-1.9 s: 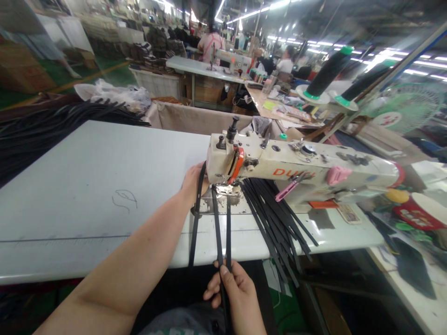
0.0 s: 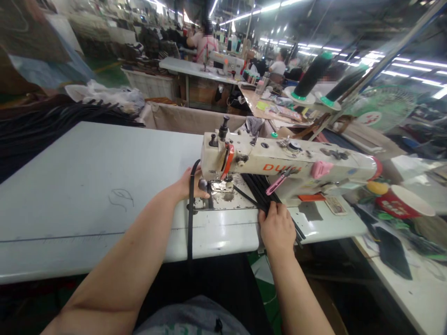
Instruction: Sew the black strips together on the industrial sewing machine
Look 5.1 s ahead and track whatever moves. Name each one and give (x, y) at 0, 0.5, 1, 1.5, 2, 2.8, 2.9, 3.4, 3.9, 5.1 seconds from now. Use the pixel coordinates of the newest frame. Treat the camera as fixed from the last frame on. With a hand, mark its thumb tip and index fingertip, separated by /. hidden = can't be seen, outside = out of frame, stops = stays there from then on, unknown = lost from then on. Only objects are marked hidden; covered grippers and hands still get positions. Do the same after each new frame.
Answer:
bundle of black strips: (269, 200) (266, 198) (266, 197) (266, 197) (266, 193) (272, 198) (272, 200) (272, 195) (267, 194) (244, 269)
right hand: (265, 209)/(270, 203) (266, 208)/(269, 206) (269, 207)/(265, 207) (268, 205)/(266, 202) (269, 201)/(264, 196) (271, 193)/(277, 189) (273, 196)/(280, 192) (269, 203)/(276, 199) (265, 203)/(273, 197) (239, 285)/(221, 284)

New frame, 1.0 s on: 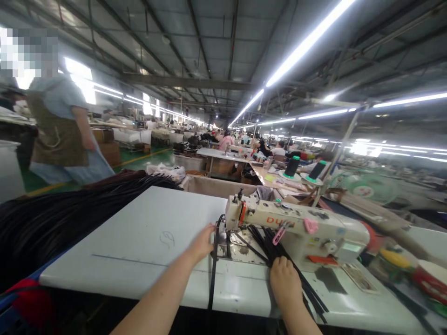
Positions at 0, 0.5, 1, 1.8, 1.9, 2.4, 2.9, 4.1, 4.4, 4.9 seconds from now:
bundle of black strips: (275, 253) (275, 253) (274, 249) (281, 256) (282, 259) (281, 254) (276, 250) (258, 314) (262, 297) (264, 304)
single black strip: hidden hidden hidden hidden hidden hidden hidden (236, 315) (249, 289) (245, 299)
right hand: (280, 266)/(277, 267) (278, 264)/(277, 262) (279, 259)/(275, 256) (280, 251)/(286, 248) (282, 256)/(289, 252) (281, 264)/(288, 261) (275, 261)/(282, 257) outside (250, 311)/(245, 313) (255, 333)/outside

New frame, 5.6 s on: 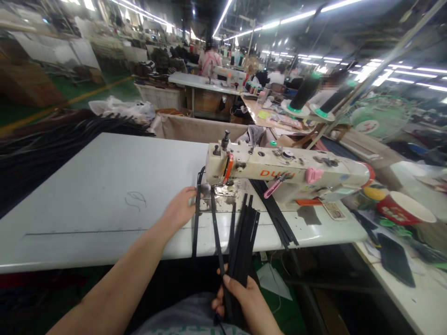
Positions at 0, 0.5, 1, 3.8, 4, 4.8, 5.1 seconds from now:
bundle of black strips: (242, 249) (252, 248) (244, 242) (237, 223) (236, 224) (234, 216) (233, 215)
long sewn black strip: (196, 220) (196, 220) (196, 220) hidden (193, 214) (169, 211) (180, 212)
single black strip: (217, 234) (224, 236) (223, 239) (216, 222) (216, 220) (215, 210) (215, 208)
left hand: (196, 202)/(202, 196) (202, 205)/(213, 203) (201, 202)/(213, 197) unknown
right hand: (226, 272)/(222, 270) (233, 269)/(228, 264) (227, 257)/(224, 258) (218, 234)/(222, 238) (217, 234)/(222, 238) (217, 218)/(221, 224) (216, 219)/(221, 224)

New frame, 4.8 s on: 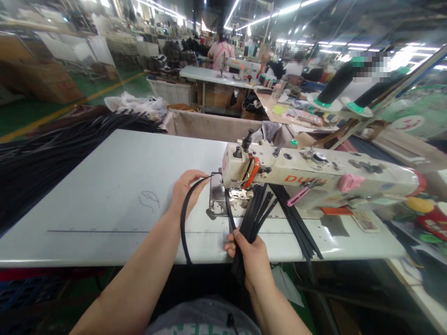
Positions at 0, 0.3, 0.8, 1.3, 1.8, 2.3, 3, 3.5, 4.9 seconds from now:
bundle of black strips: (251, 223) (251, 222) (252, 222) (252, 222) (252, 223) (256, 230) (260, 235) stops
long sewn black strip: (183, 216) (195, 219) (210, 222) (212, 223) (213, 223) (224, 226) (238, 226) stops
single black strip: (230, 216) (230, 214) (230, 213) (231, 214) (231, 214) (232, 223) (236, 235) stops
left hand: (208, 179)/(207, 178) (205, 199)/(210, 197) (207, 221)/(211, 211) (221, 222)/(220, 210) (221, 218)/(218, 210) (230, 208)/(226, 210) (228, 199)/(227, 202) (232, 208)/(227, 203) (228, 200)/(227, 202)
right hand: (233, 225)/(237, 230) (233, 226)/(237, 231) (234, 227)/(236, 231) (234, 227)/(236, 231) (234, 227)/(236, 231) (243, 237)/(239, 243) (245, 252)/(247, 258) stops

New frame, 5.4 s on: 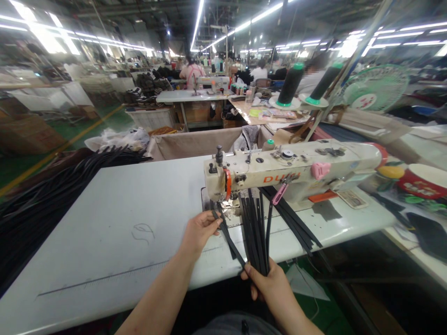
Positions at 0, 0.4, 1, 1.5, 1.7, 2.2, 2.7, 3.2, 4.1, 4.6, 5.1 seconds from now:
bundle of black strips: (256, 237) (257, 237) (265, 229) (263, 228) (263, 228) (264, 229) (261, 236) (257, 246) (259, 251) (260, 252) (262, 256)
single black strip: (233, 245) (233, 244) (238, 237) (238, 238) (238, 237) (238, 238) (236, 244) (228, 245) (223, 247) (223, 248) (224, 257)
left hand: (224, 220)/(220, 216) (226, 227)/(222, 215) (219, 212)/(215, 210) (219, 214)/(215, 210) (220, 215)/(216, 210) (223, 219)/(217, 211) (224, 220)/(217, 212) (218, 217)/(210, 210) (205, 211)/(196, 208) (205, 211)/(198, 208) (211, 213)/(210, 206)
right hand: (244, 261)/(249, 266) (244, 261)/(249, 266) (258, 253)/(264, 254) (258, 252)/(263, 253) (258, 252)/(263, 254) (257, 254)/(264, 254) (254, 265)/(257, 266) (245, 280)/(252, 275) (247, 291)/(255, 285) (248, 293)/(257, 288) (253, 283)/(258, 287)

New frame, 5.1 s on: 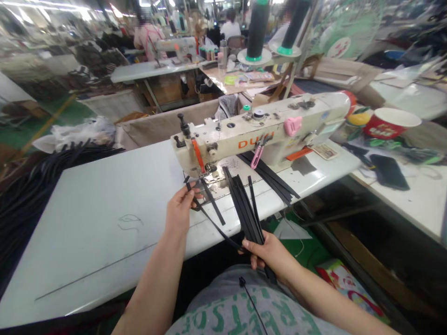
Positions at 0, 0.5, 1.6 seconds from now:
left hand: (195, 190)/(194, 184) (198, 193)/(196, 183) (202, 199)/(201, 183)
right hand: (241, 238)/(247, 241) (240, 235)/(245, 240) (237, 238)/(238, 235)

